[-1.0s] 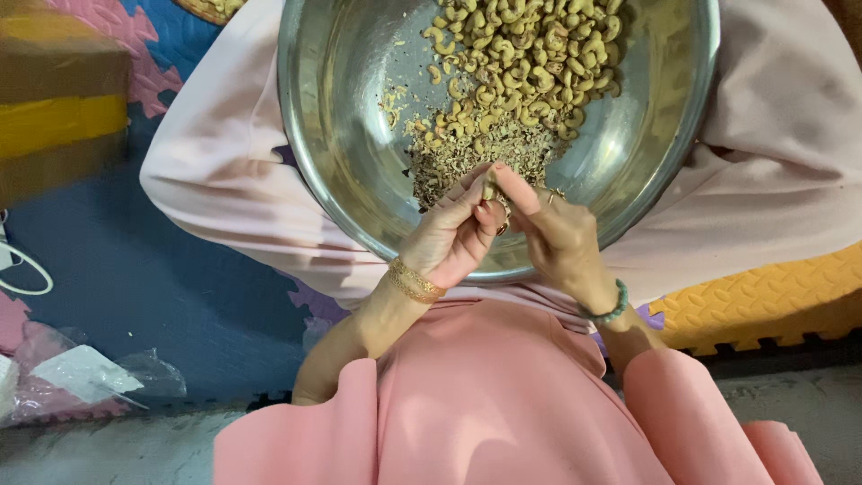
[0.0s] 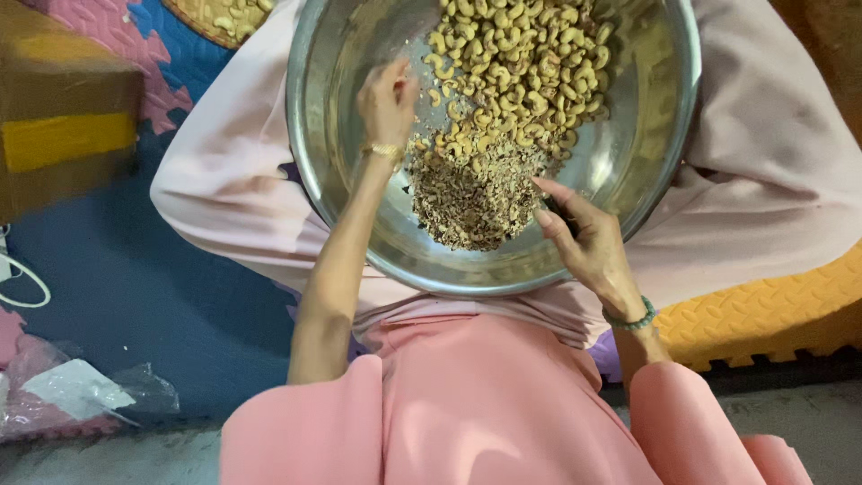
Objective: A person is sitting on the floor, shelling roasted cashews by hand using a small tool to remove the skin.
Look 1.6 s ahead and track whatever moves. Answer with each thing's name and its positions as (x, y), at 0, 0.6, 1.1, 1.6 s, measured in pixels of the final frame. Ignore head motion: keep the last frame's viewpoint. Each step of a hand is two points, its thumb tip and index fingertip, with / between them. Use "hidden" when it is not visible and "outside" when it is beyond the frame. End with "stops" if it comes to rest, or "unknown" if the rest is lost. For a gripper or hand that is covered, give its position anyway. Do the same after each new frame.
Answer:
small dark-handled peeling knife: (556, 210) (481, 280) (479, 276) (576, 206)
cashew nut: hidden hidden (411, 237) (547, 190)
left hand: (413, 76)/(409, 60) (345, 180)/(351, 200) (404, 245)/(405, 234) (540, 204)/(536, 169)
right hand: (539, 213)/(534, 182) (464, 286)/(460, 271) (453, 281)/(470, 295) (584, 211)/(576, 166)

